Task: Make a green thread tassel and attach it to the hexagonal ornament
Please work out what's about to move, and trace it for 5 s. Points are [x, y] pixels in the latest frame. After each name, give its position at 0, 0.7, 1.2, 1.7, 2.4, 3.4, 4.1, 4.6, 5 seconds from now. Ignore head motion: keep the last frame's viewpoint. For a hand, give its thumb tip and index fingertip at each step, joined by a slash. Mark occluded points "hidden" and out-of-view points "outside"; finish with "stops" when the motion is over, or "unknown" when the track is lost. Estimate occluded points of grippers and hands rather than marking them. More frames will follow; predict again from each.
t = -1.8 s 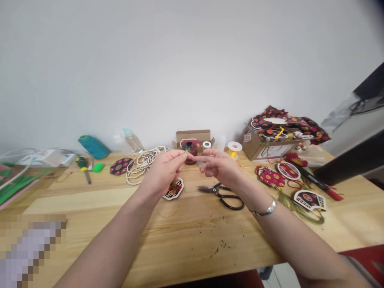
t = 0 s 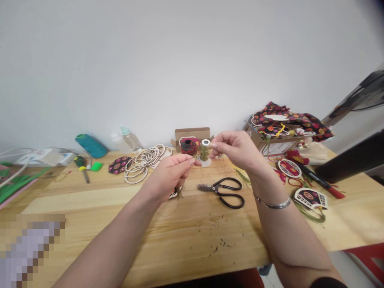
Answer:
green thread bundle: [197, 155] [188, 151] [188, 151] [188, 152] [186, 153] [189, 168] [191, 165] [192, 163] [194, 160]
left hand: [197, 159]/[199, 165] [193, 152]/[196, 158] [195, 152]/[195, 163] [194, 152]/[195, 161] [192, 153]/[193, 160] [195, 159]/[201, 164] [192, 159]/[200, 162] [196, 156]/[202, 161] [199, 157]/[201, 165]
right hand: [208, 144]/[211, 149] [196, 145]/[208, 145] [193, 146]/[206, 150] [194, 148]/[205, 151] [195, 156]/[198, 159] [192, 152]/[198, 161] [195, 147]/[203, 157] [195, 147]/[201, 156] [195, 143]/[195, 154]

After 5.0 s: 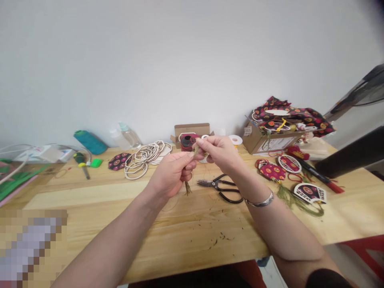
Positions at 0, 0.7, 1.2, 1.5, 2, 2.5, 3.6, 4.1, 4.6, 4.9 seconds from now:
green thread bundle: [193, 155] [194, 158] [194, 161] [193, 161] [195, 162] [195, 164] [201, 163] [202, 164] [190, 164] [185, 166]
left hand: [199, 152]/[200, 160] [198, 150]/[197, 158] [196, 148]/[203, 150] [180, 138]/[205, 149] [189, 143]/[208, 153] [190, 141]/[205, 148] [205, 159]/[208, 166] [208, 164]/[208, 170] [193, 155]/[196, 157] [189, 153]/[193, 154]
right hand: [195, 138]/[195, 150] [198, 159]/[197, 167] [196, 162]/[191, 159] [195, 164]/[192, 164] [195, 164]/[195, 169] [197, 161]/[199, 171] [207, 152]/[215, 162] [206, 152]/[212, 161] [201, 154]/[194, 167] [194, 170]/[197, 177]

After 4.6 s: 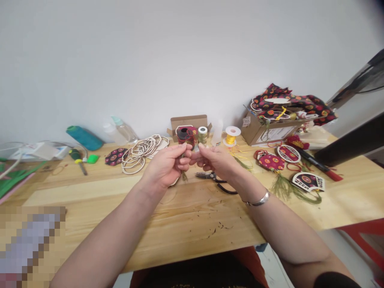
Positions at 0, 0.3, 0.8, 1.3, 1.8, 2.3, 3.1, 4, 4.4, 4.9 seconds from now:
green thread bundle: [185, 157] [181, 158] [184, 161] [191, 152] [195, 155] [196, 154] [189, 162] [190, 168] [191, 168] [187, 168]
left hand: [189, 147]/[191, 149] [185, 145]/[189, 146] [185, 144]/[190, 146] [190, 148]/[190, 153] [197, 157]/[199, 165] [196, 153]/[199, 163] [192, 167]/[192, 153] [190, 171]/[188, 151] [189, 172]/[195, 165] [183, 172]/[187, 174]
right hand: [197, 145]/[191, 160] [190, 163]/[194, 169] [187, 172]/[193, 177] [202, 150]/[204, 159] [197, 156]/[189, 154] [204, 148]/[200, 153] [193, 157]/[190, 165] [196, 162]/[194, 171] [194, 165]/[193, 172] [192, 165]/[189, 171]

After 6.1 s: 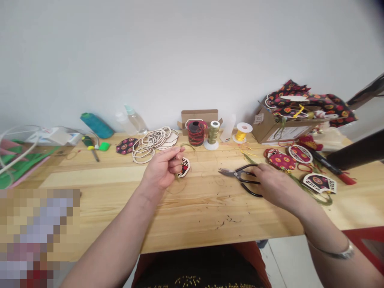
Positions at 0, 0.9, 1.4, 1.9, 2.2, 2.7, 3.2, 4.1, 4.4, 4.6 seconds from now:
green thread bundle: [186, 149] [171, 144] [192, 155] [195, 164] [195, 165] [198, 164] [197, 164] [200, 160] [197, 162] [199, 164]
black scissors: [244, 178] [255, 180] stops
left hand: [182, 149]/[184, 149] [174, 145]/[175, 145] [194, 154]/[195, 157] [200, 162]/[197, 167] [202, 163]/[197, 168] [202, 162]/[200, 167] [201, 162]/[201, 166] [200, 163]/[198, 169] [200, 162]/[196, 169] [201, 165]/[199, 171]
right hand: [260, 180]/[251, 176] [189, 196]/[187, 202] [200, 162]/[200, 167] [198, 163]/[197, 167] [198, 163]/[198, 166] [200, 167]/[197, 148] [202, 166]/[195, 155] [213, 148]/[206, 152] [222, 144]/[216, 139] [205, 160]/[199, 147]

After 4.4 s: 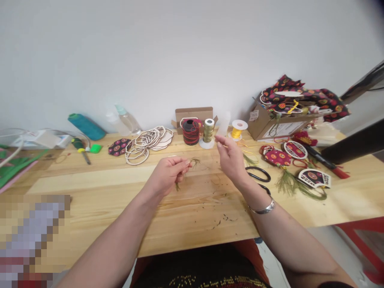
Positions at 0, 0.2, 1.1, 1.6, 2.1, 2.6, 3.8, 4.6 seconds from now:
left hand: [194, 163]/[191, 169] [195, 165]/[193, 171] [197, 164]/[196, 173] [189, 159]/[191, 164] [201, 169]/[203, 156] [196, 166]/[200, 164] [194, 166]/[198, 168] [186, 160]/[191, 161]
right hand: [216, 143]/[210, 138] [200, 160]/[192, 147] [200, 163]/[197, 169] [209, 151]/[208, 157] [200, 163]/[197, 168] [200, 161]/[199, 167] [200, 161]/[200, 167] [198, 163]/[197, 169]

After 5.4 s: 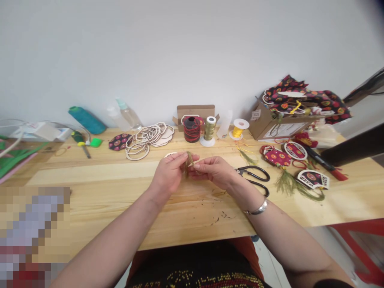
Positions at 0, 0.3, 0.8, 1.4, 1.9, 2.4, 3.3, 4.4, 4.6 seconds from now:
left hand: [191, 153]/[194, 156] [190, 154]/[192, 155] [189, 155]/[194, 155] [191, 161]/[197, 159] [191, 162]/[198, 162] [192, 164]/[199, 165] [195, 162]/[201, 163] [193, 162]/[199, 159] [192, 163]/[199, 158]
right hand: [194, 167]/[193, 167] [192, 168]/[194, 172] [193, 170]/[193, 174] [203, 157]/[197, 146] [201, 159]/[193, 158] [203, 161]/[196, 165] [203, 159]/[199, 163] [199, 159]/[194, 162] [197, 160]/[194, 162]

